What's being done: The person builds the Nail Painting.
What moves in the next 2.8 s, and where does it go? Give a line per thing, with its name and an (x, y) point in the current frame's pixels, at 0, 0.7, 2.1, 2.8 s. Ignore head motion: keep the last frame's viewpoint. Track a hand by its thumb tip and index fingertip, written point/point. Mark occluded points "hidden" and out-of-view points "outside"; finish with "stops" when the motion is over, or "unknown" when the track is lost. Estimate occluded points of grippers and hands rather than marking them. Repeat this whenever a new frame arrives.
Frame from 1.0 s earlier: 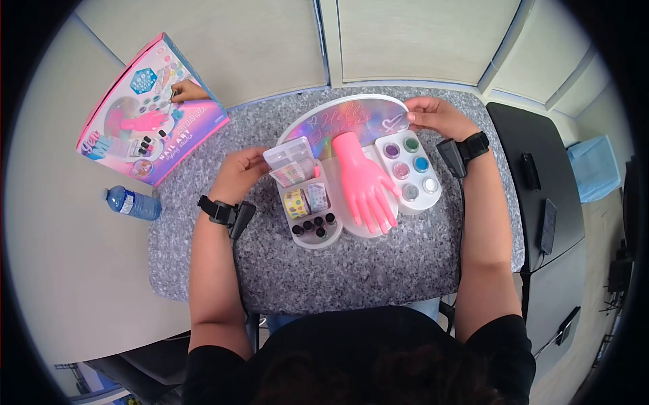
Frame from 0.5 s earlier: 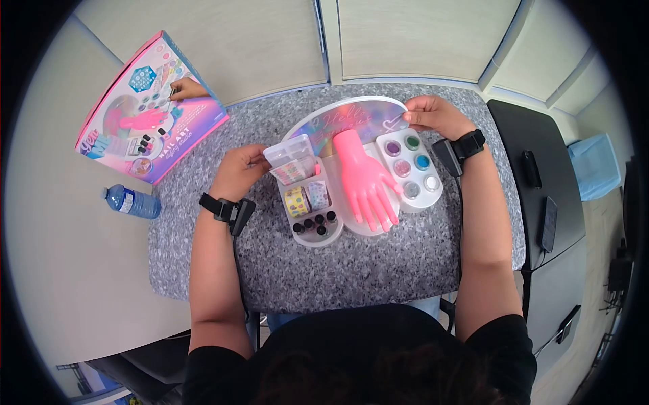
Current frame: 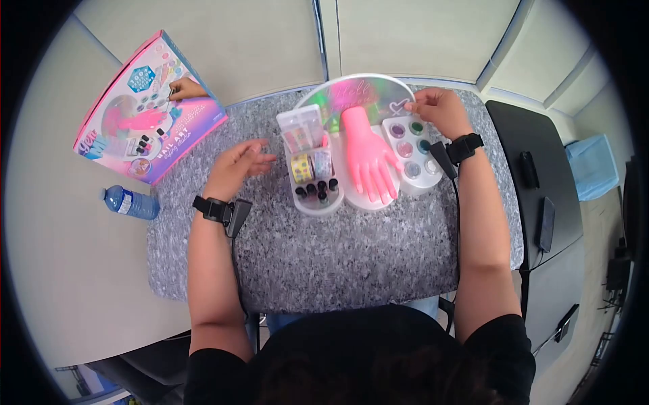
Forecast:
nail art station with pink practice hand: (361, 145) (344, 125) stops
left hand: (258, 144)/(266, 141) (271, 135)/(275, 123) (257, 146)/(269, 139) (245, 147)/(260, 142)
right hand: (405, 106)/(410, 102) (430, 109)/(432, 108) (434, 126)/(425, 121) (437, 124)/(428, 120)

